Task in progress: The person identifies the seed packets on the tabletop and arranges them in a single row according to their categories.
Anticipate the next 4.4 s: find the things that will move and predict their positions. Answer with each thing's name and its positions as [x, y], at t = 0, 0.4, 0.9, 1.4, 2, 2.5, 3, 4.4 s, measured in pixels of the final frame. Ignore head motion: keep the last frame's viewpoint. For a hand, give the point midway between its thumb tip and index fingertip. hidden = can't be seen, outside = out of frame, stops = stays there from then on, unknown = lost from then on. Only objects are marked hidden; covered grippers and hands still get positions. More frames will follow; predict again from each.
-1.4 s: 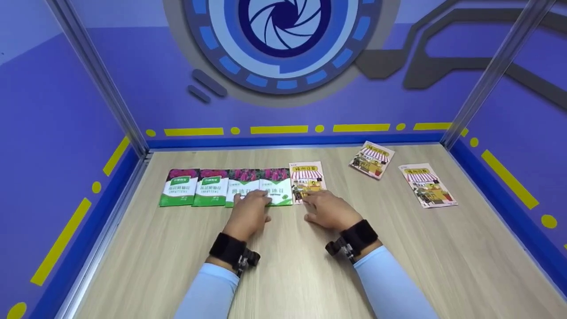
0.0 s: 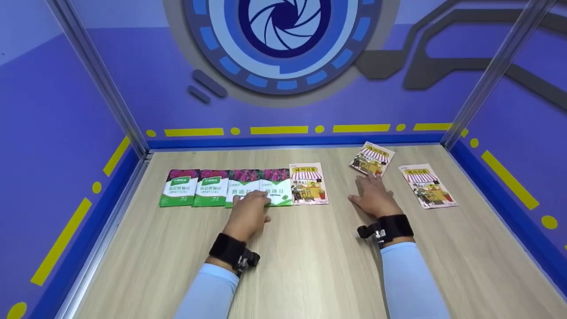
pink seed packet with striped awning picture: [372, 159] [372, 159] [366, 164] [355, 175] [347, 179] [342, 180] stops
right hand: [357, 190] [361, 187] [363, 188] [364, 189] [352, 191] [347, 192] [345, 194] [409, 187]

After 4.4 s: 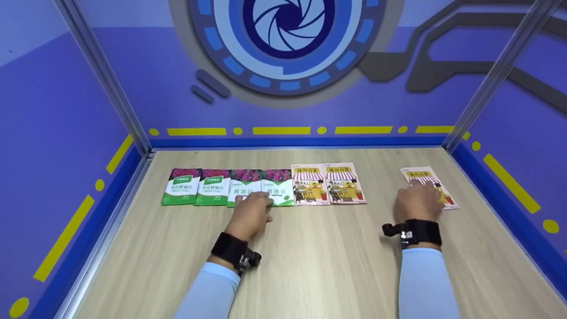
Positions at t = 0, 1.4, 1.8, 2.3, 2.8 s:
pink seed packet with striped awning picture: [429, 187] [384, 179] [380, 180] [376, 181] [375, 181]
right hand: [411, 189] [385, 196] [378, 197] [376, 199] [377, 193]

